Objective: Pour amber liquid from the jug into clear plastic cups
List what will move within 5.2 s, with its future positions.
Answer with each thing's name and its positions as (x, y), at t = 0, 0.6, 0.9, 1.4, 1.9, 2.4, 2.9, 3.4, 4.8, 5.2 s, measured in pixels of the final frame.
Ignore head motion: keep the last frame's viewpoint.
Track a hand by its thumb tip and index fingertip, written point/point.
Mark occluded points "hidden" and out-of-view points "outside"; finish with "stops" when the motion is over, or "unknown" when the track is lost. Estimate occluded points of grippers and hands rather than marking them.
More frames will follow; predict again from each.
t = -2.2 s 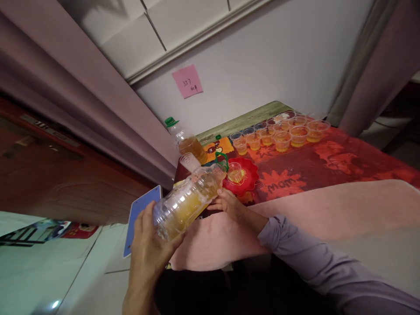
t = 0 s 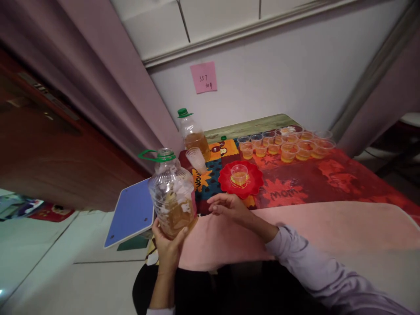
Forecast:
open clear jug with green handle: (173, 196) (174, 195) (173, 196) (173, 196) (173, 196) (175, 196) (176, 196) (176, 196) (195, 197) (190, 199)
clear plastic cup: (240, 176) (237, 174) (239, 170) (272, 152) stops
clear plastic cup: hidden hidden hidden hidden hidden (194, 159) (195, 160) (196, 140) (239, 175) (239, 175)
left hand: (186, 224)/(162, 214) (186, 225)/(162, 214) (186, 224)/(161, 214) (187, 224)/(161, 213) (187, 224)/(161, 214) (186, 226)/(162, 215) (186, 228)/(161, 215) (186, 227)/(161, 215) (197, 229)/(166, 209) (189, 224)/(155, 203)
right hand: (211, 208)/(207, 203) (234, 180)/(238, 165) (234, 172)/(239, 161) (265, 155)/(273, 144) (268, 154)/(276, 141) (194, 159)/(191, 155) (195, 156)/(196, 158) (197, 138)/(195, 138) (218, 195)/(215, 175) (220, 195)/(217, 175)

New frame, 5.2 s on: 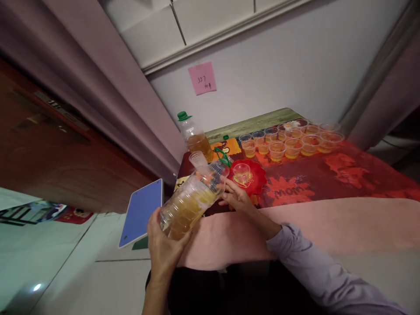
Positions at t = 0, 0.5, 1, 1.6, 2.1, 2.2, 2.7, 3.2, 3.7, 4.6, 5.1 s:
open clear jug with green handle: (192, 201) (193, 202) (196, 199) (197, 199) (198, 196) stops
left hand: (192, 226)/(160, 206) (191, 223)/(159, 205) (193, 222)/(160, 206) (191, 223)/(160, 204) (190, 220)/(162, 199) (190, 219)/(162, 198) stops
right hand: (221, 196)/(218, 176) (222, 193)/(219, 177) (225, 191)/(219, 178) (225, 190)/(220, 179) stops

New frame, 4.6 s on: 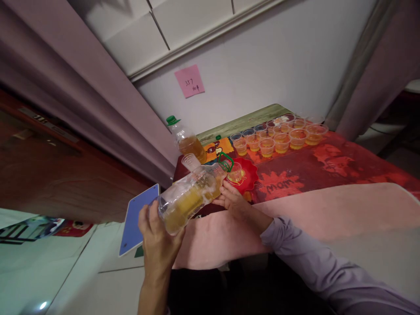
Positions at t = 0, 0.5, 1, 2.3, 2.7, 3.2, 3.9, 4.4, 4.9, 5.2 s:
open clear jug with green handle: (192, 197) (191, 197) (191, 197) (192, 196) (185, 197) (168, 203) stops
clear plastic cup: (236, 172) (236, 172) (236, 172) (236, 172) (236, 172) (236, 172) (231, 173) (250, 148) (251, 152) (251, 152)
left hand: (184, 219)/(155, 200) (184, 219)/(155, 200) (184, 220)/(155, 200) (185, 219)/(157, 201) (196, 221)/(163, 216) (188, 224)/(162, 225) stops
right hand: (218, 188)/(215, 177) (218, 188)/(215, 178) (219, 188)/(214, 179) (218, 188)/(214, 178) (218, 190)/(210, 182) (211, 203)/(210, 203) (229, 177)/(234, 165) (244, 150)/(251, 139) (244, 153)/(254, 141) (217, 156)/(217, 149)

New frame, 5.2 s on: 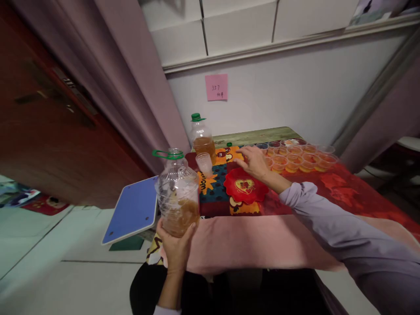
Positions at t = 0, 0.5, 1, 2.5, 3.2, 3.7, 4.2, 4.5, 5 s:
open clear jug with green handle: (178, 195) (179, 196) (180, 196) (178, 194) (181, 193) (196, 202) (200, 195) (201, 195) (204, 192)
clear plastic cup: hidden (203, 163) (205, 163) (242, 180) (244, 178) stops
left hand: (194, 222)/(163, 217) (194, 224)/(164, 217) (194, 223)/(164, 218) (196, 222)/(165, 216) (195, 220)/(165, 213) (196, 226)/(164, 206) unknown
right hand: (235, 160)/(235, 154) (203, 165)/(203, 164) (208, 161)/(205, 161) (247, 183)/(241, 181) (233, 185)/(235, 173) (225, 198)/(223, 181) (226, 195)/(221, 185) (228, 192)/(222, 185) (234, 188)/(224, 185)

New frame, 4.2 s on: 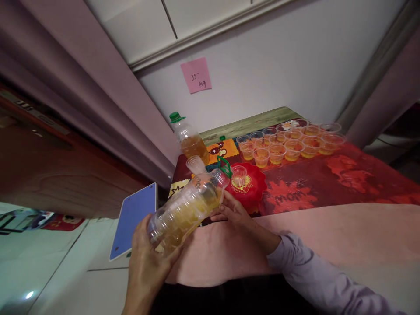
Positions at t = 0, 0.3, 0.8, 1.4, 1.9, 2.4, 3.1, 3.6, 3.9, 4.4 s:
right hand: (216, 207)/(212, 191) (217, 202)/(214, 192) (223, 198)/(215, 191) (223, 197)/(216, 192) (223, 196)/(216, 192) (223, 197)/(216, 192) (223, 197)/(215, 193) (220, 196)/(214, 193) stops

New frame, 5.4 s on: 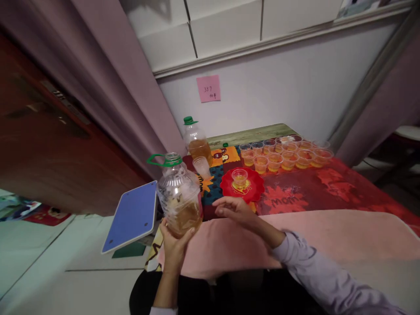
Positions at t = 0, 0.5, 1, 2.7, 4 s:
clear plastic cup: (240, 179) (240, 179) (248, 172) (323, 169) (323, 169)
clear plastic cup: hidden hidden hidden (199, 169) (206, 151)
right hand: (218, 208)/(214, 204) (235, 182)/(243, 170) (243, 177)/(251, 167) (207, 168)/(204, 165) (213, 152)/(213, 152)

